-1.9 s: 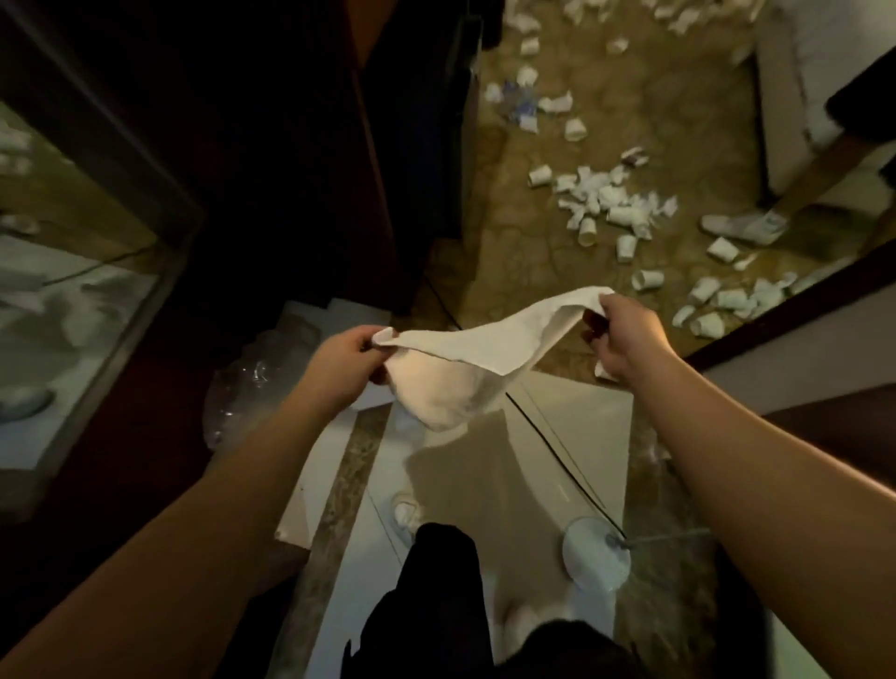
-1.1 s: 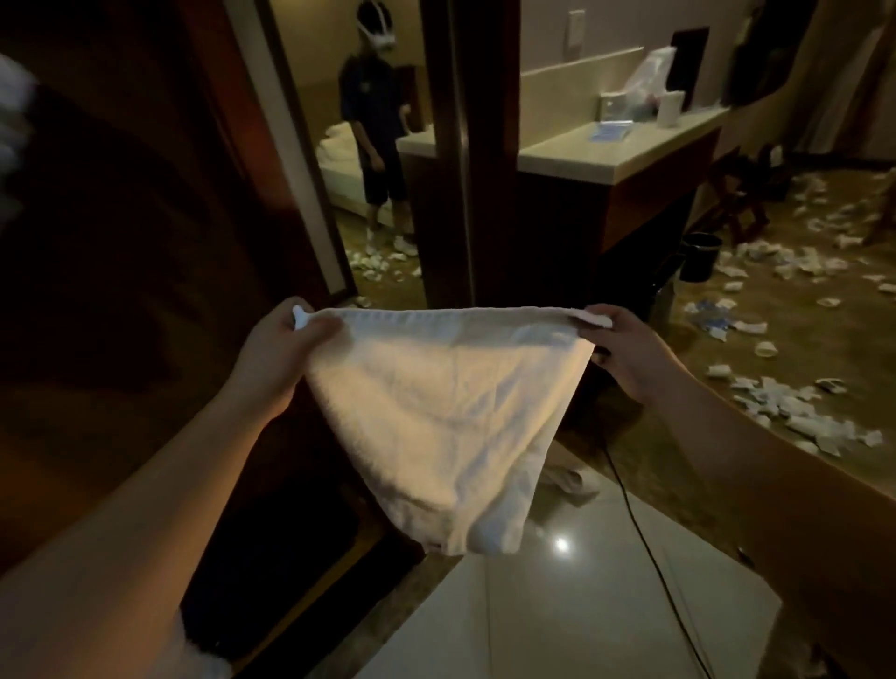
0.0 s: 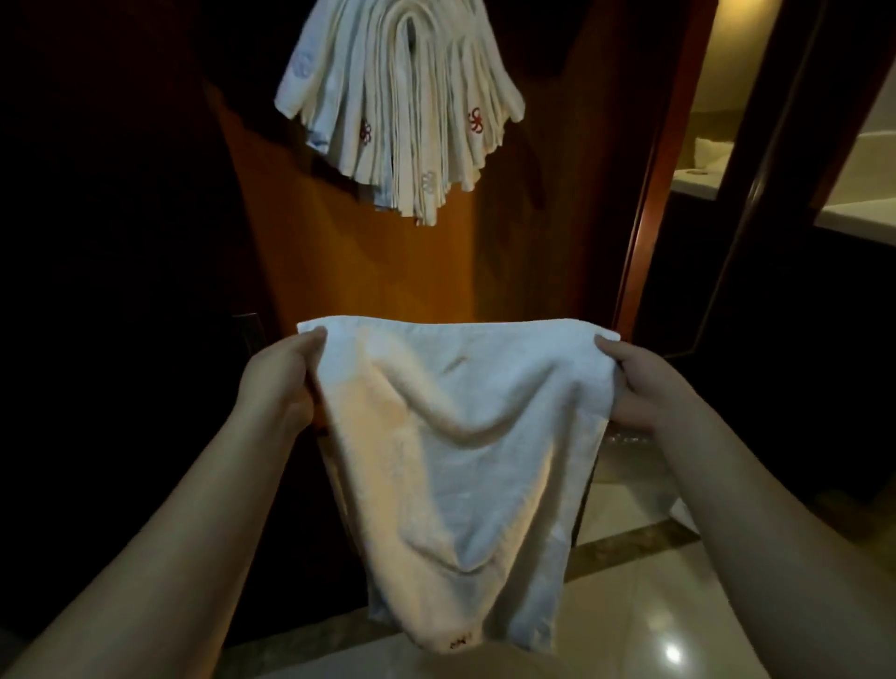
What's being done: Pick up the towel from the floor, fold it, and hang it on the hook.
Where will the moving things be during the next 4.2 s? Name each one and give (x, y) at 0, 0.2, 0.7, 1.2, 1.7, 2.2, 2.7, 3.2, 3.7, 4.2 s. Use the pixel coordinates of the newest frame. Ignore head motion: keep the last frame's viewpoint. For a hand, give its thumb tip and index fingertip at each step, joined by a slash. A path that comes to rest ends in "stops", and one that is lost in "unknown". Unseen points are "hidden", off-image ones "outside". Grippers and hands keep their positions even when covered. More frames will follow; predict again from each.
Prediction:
white towel with red flower emblem: (462, 462) (449, 483) (453, 535) (451, 551) (435, 532) (450, 509) (452, 485) (417, 458) (425, 451) (431, 437)
left hand: (329, 332)/(335, 335) (369, 374)/(380, 374) (438, 393)/(456, 388) (413, 404)/(461, 401) (412, 406)/(472, 410) (412, 380)/(405, 327) (347, 366)/(349, 350) (333, 329)/(335, 266) (321, 297)/(319, 302) (337, 267)/(349, 264)
right hand: (588, 343)/(568, 348) (533, 380)/(514, 387) (464, 396)/(442, 390) (446, 408)/(433, 393) (455, 383)/(436, 391) (483, 335)/(461, 345) (531, 330)/(504, 328) (521, 301)/(491, 300) (541, 260)/(497, 278) (548, 251)/(506, 266)

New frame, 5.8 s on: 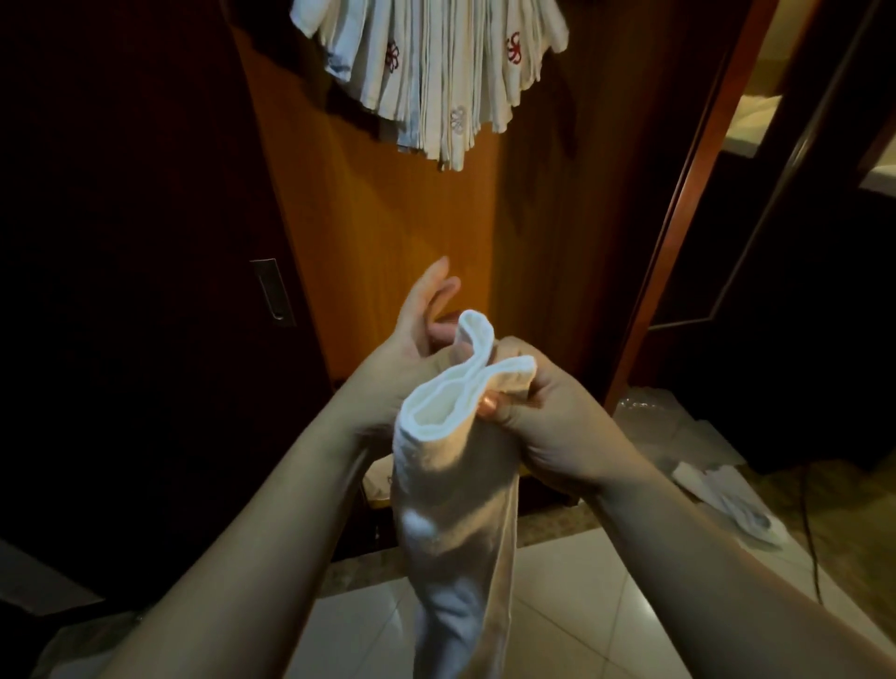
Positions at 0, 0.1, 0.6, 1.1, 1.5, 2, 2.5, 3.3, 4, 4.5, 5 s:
white towel with red flower emblem: (455, 504) (455, 508) (492, 451) (492, 453) (479, 458) (494, 434) (464, 409) (467, 387) (476, 381) (496, 369) (510, 380)
left hand: (489, 364)/(476, 267) (494, 365)/(463, 273) (452, 336)/(462, 295) (496, 324)/(487, 293) (448, 307)/(467, 301) (483, 342)/(494, 321) (469, 281)/(476, 276) (452, 252)/(449, 233) (464, 225)/(479, 226) (478, 199)/(483, 204) (504, 184)/(486, 196)
right hand: (464, 392)/(446, 355) (463, 383)/(446, 350) (490, 307)/(471, 295) (522, 302)/(495, 290) (503, 312)/(484, 311) (541, 221)/(483, 242) (485, 376)/(504, 347) (479, 332)/(479, 336) (511, 343)/(480, 345) (547, 311)/(521, 335) (509, 372)/(485, 358)

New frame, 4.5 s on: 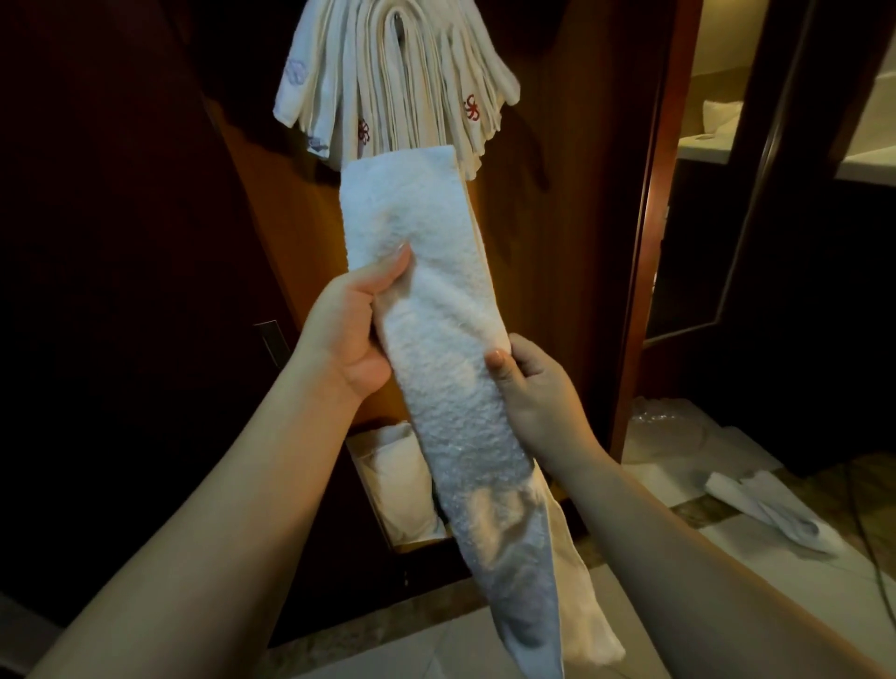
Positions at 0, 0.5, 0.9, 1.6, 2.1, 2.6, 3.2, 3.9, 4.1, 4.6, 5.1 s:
white towel with red flower emblem: (455, 399) (476, 408) (464, 403) (469, 416) (470, 313) (475, 303) (473, 294) (489, 302) (493, 304) (449, 306) (471, 342)
left hand: (418, 256)/(429, 256) (446, 237)/(438, 247) (430, 253)/(412, 262) (427, 240)/(428, 272) (480, 392)/(467, 366) (489, 384)/(484, 373) (510, 376)/(483, 376) (395, 371)/(397, 367) (355, 373)/(363, 378) (231, 339)/(217, 323) (286, 404)/(294, 399)
right hand: (483, 344)/(478, 366) (466, 401)/(456, 390) (485, 404)/(459, 412) (469, 345)/(449, 369) (475, 258)/(470, 288) (495, 238)/(479, 266) (476, 234)/(497, 267) (526, 225)/(522, 263) (560, 208)/(559, 235) (592, 229)/(590, 240) (584, 265)/(582, 278)

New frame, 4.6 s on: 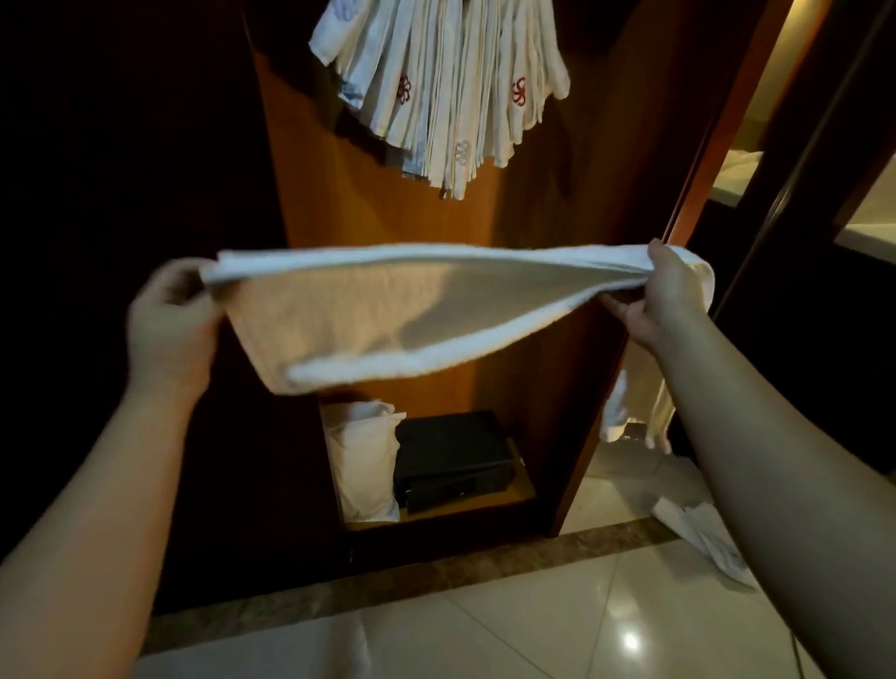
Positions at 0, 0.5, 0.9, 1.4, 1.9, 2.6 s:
white towel with red flower emblem: (483, 294) (492, 338) (499, 343) (495, 377) (504, 356) (452, 224)
left hand: (239, 284)/(227, 263) (283, 366)/(294, 363) (268, 377)/(277, 357) (264, 410)/(278, 430) (386, 509)/(381, 474) (441, 322)/(506, 315)
right hand: (641, 244)/(635, 255) (621, 278)/(613, 292) (652, 290)/(642, 302) (646, 325)/(601, 327) (623, 290)/(582, 290) (512, 153)/(496, 194)

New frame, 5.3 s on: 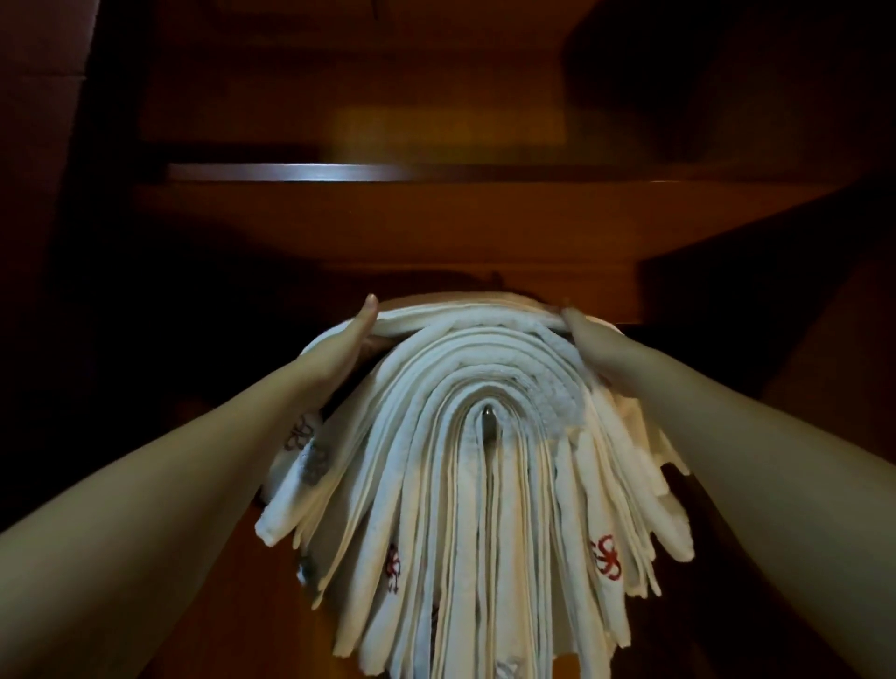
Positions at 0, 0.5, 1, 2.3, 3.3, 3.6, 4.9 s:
white towel with red flower emblem: (469, 308) (491, 305) (491, 305) hidden hidden hidden hidden

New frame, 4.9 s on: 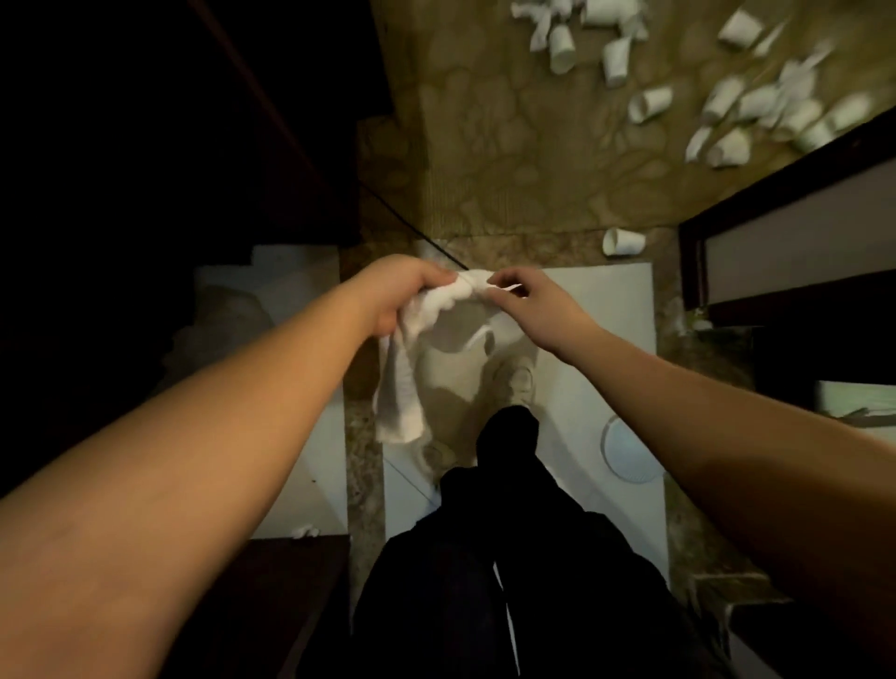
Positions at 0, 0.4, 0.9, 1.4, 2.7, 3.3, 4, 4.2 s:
white towel with purple flower emblem: (420, 336) (464, 383) (571, 635) hidden hidden hidden hidden hidden
left hand: (454, 287)/(464, 292) (434, 280)/(447, 286) unknown
right hand: (481, 285)/(487, 284) (508, 415)/(523, 382) unknown

